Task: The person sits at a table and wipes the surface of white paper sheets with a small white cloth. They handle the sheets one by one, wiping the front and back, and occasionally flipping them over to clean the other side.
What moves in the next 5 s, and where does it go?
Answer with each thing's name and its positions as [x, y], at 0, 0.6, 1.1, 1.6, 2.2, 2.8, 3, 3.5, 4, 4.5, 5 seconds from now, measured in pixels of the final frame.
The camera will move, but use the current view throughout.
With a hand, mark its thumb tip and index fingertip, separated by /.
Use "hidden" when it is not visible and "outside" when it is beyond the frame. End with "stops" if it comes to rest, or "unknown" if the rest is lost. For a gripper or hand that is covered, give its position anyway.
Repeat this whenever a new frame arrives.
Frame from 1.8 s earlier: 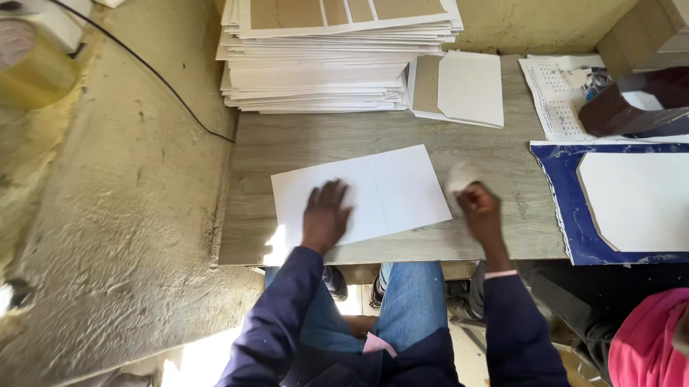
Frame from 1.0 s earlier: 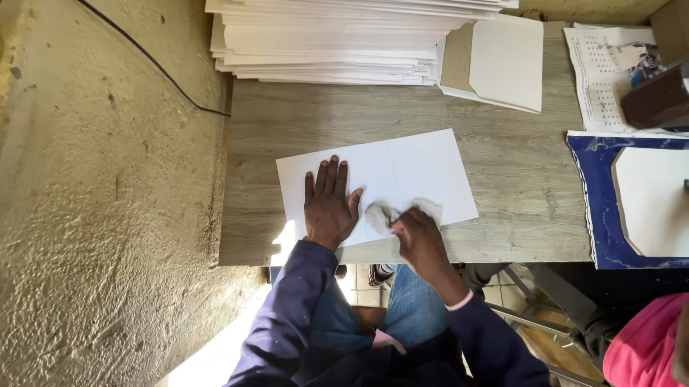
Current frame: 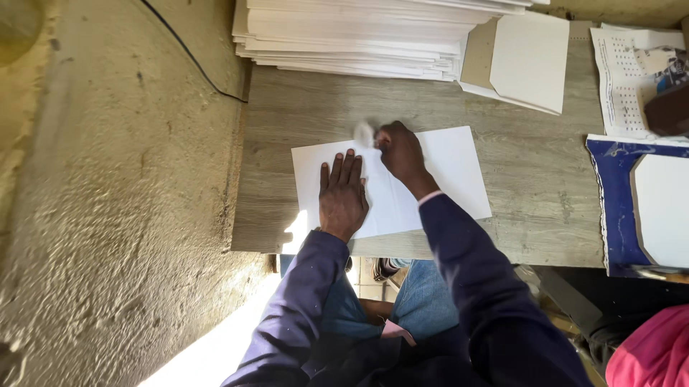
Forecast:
small white cloth: [366, 134] [364, 174] [433, 185] [445, 120] [428, 193] [280, 199] [391, 131] [447, 168] [375, 172] [351, 206] [487, 190]
left hand: [363, 179]/[359, 157] [351, 178]/[344, 154] [380, 184]/[344, 156] [370, 183]/[347, 156] [373, 186]/[355, 161] [395, 234]/[396, 199] [352, 227]/[360, 206] [333, 187]/[326, 163] [339, 192]/[329, 165] [336, 188]/[331, 163] [347, 197]/[329, 167]
right hand: [379, 141]/[380, 143] [375, 169]/[375, 174] [444, 201]/[445, 201] [445, 137]/[451, 139] [426, 210]/[430, 211] [287, 209]/[293, 207] [399, 148]/[406, 145] [452, 185]/[459, 189] [390, 181]/[386, 178] [342, 232]/[350, 229] [479, 201]/[485, 205]

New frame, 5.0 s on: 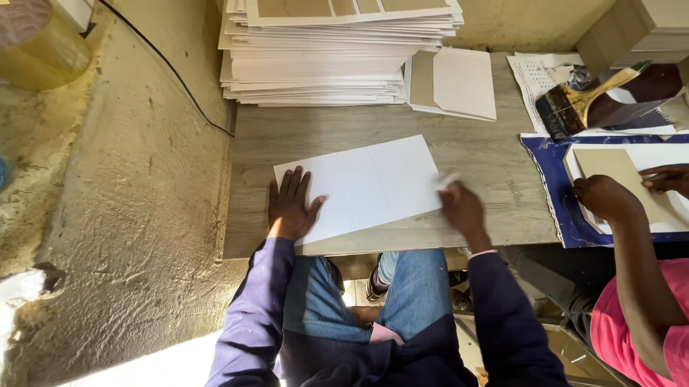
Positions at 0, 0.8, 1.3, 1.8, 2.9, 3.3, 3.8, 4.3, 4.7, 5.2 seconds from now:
small white cloth: [446, 183] [421, 176] [388, 135] [316, 219] [297, 203] [295, 206] [296, 205] [293, 206] [293, 206] [335, 147]
white paper-covered board: [361, 191] [361, 190] [362, 189] [364, 187] [371, 47] outside outside stops
white sheet with brown cardboard panels: [452, 83] [452, 83] [452, 83] [452, 83] [452, 83] [452, 83] [452, 83] [450, 86] [460, 93] [425, 214]
left hand: [325, 196]/[309, 175] [321, 195]/[309, 176] [309, 186]/[307, 174] [302, 226]/[304, 204] [283, 214]/[282, 200] [280, 211]/[280, 197] [280, 205]/[280, 194] [281, 209]/[281, 198] [279, 209]/[280, 197] [326, 151]/[314, 131]
right hand: [441, 192]/[448, 197] [423, 188]/[429, 194] [379, 141]/[384, 142] [323, 212]/[311, 200] [637, 1]/outside [327, 13]/[320, 7] [428, 52]/[433, 46] [472, 91]/[502, 97] [485, 115]/[488, 120] [476, 246]/[480, 260]

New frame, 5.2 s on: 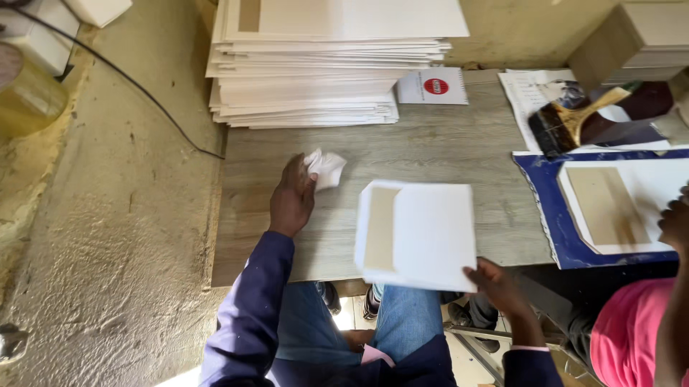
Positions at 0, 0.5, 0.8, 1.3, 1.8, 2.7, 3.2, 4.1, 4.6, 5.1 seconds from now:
small white cloth: [324, 168] [345, 146] stops
white sheet with brown cardboard panels: [416, 234] [368, 277] [350, 266] [376, 262] [342, 261] [340, 238] stops
left hand: [312, 176]/[300, 156] [324, 300]/[323, 287] [325, 280]/[319, 260] [332, 272]/[325, 254] [245, 229]/[245, 227] [329, 204]/[323, 191] [329, 210]/[328, 199] [326, 213]/[324, 194] [304, 212]/[298, 201] [297, 215]/[286, 193]
right hand: [467, 268]/[471, 282] [431, 296]/[423, 268] [410, 259]/[407, 240] [462, 234]/[413, 230] [404, 212]/[402, 208] [332, 214]/[339, 185] [340, 214]/[339, 208] [335, 210]/[343, 199] [344, 211]/[366, 192] [364, 209]/[389, 197]

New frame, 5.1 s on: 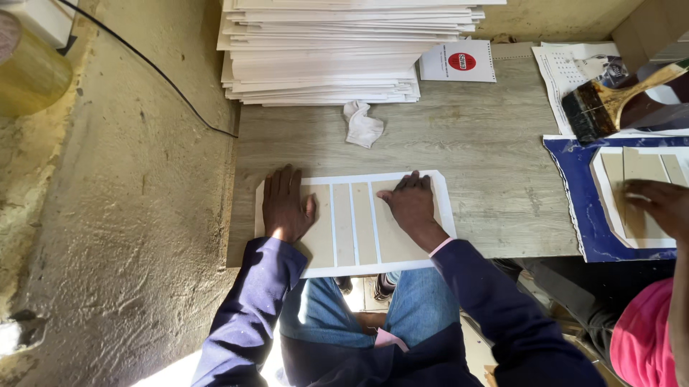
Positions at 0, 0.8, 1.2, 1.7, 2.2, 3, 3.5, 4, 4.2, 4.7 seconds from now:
small white cloth: [362, 125] [438, 147] [355, 140] [309, 143] [342, 119] stops
white sheet with brown cardboard panels: [354, 224] [353, 224] [350, 223] [360, 225] [380, 275] [409, 212] [361, 212] stops
left hand: [311, 196]/[299, 174] [302, 198]/[288, 175] [297, 197]/[290, 184] [337, 243]/[322, 268] [314, 262]/[310, 262] [334, 254]/[327, 249] [305, 177]/[298, 169] [338, 195]/[335, 180] [336, 199]/[314, 187] [317, 200]/[305, 188]
right hand: [379, 191]/[406, 179] [434, 170]/[438, 167] [344, 167]/[349, 159] [308, 165]/[306, 153] [378, 207]/[401, 203] [445, 121]/[437, 104] [367, 186]/[379, 166] [352, 187]/[364, 177] [348, 188]/[362, 182] [363, 190]/[376, 175]

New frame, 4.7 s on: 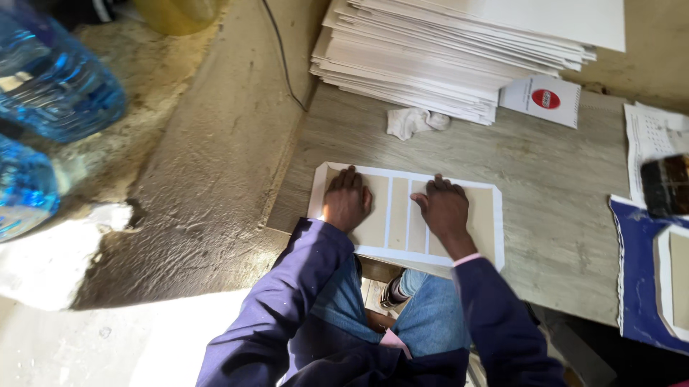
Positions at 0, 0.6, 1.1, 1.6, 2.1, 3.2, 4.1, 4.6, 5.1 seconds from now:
small white cloth: [415, 121] [415, 121] [414, 118] [507, 173] [476, 167] [426, 164] [426, 127] stops
white sheet with brown cardboard panels: [408, 216] [408, 215] [408, 214] [408, 214] [411, 215] [410, 232] [417, 240] [417, 239] [413, 244]
left hand: [367, 190]/[359, 175] [366, 188]/[362, 156] [365, 186]/[367, 167] [361, 181]/[366, 169] [361, 182]/[362, 162] [327, 253]/[323, 249] [379, 149]/[384, 147] [394, 145]/[397, 142] [391, 149]/[392, 143]
right hand: [413, 194]/[429, 184] [438, 205]/[459, 180] [383, 144]/[380, 133] [471, 182]/[479, 174] [455, 192]/[449, 182] [429, 195]/[432, 192] [474, 151]/[471, 146] [480, 156]/[482, 159] [478, 164]/[476, 168]

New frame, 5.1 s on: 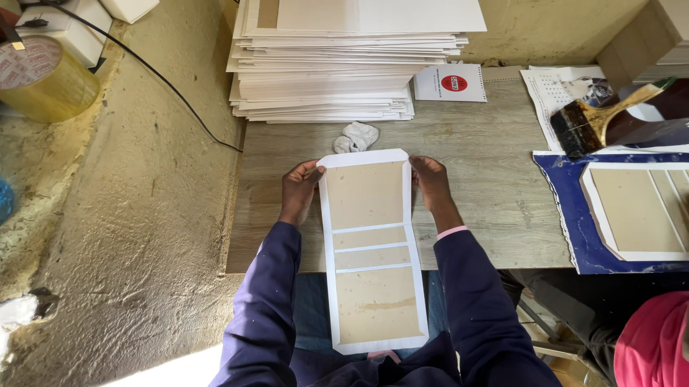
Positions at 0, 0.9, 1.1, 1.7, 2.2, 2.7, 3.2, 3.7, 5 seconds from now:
small white cloth: [356, 138] [356, 138] [356, 138] [356, 138] [356, 138] [337, 147] [375, 129] [382, 135] [382, 135]
left hand: [325, 167]/[325, 161] [322, 182]/[327, 184] [314, 177]/[317, 177] [324, 201]/[323, 193] [327, 196]/[327, 185] [326, 196]/[327, 184] [314, 195]/[322, 191] [294, 205]/[303, 196] [314, 189]/[314, 183]
right hand: [410, 159]/[409, 163] [411, 168]/[403, 172] [400, 165]/[394, 169] [333, 197]/[342, 171] [344, 193]/[369, 167] [338, 157]/[333, 147] [371, 148]/[381, 116] [330, 312]/[325, 321] [402, 170]/[404, 165]

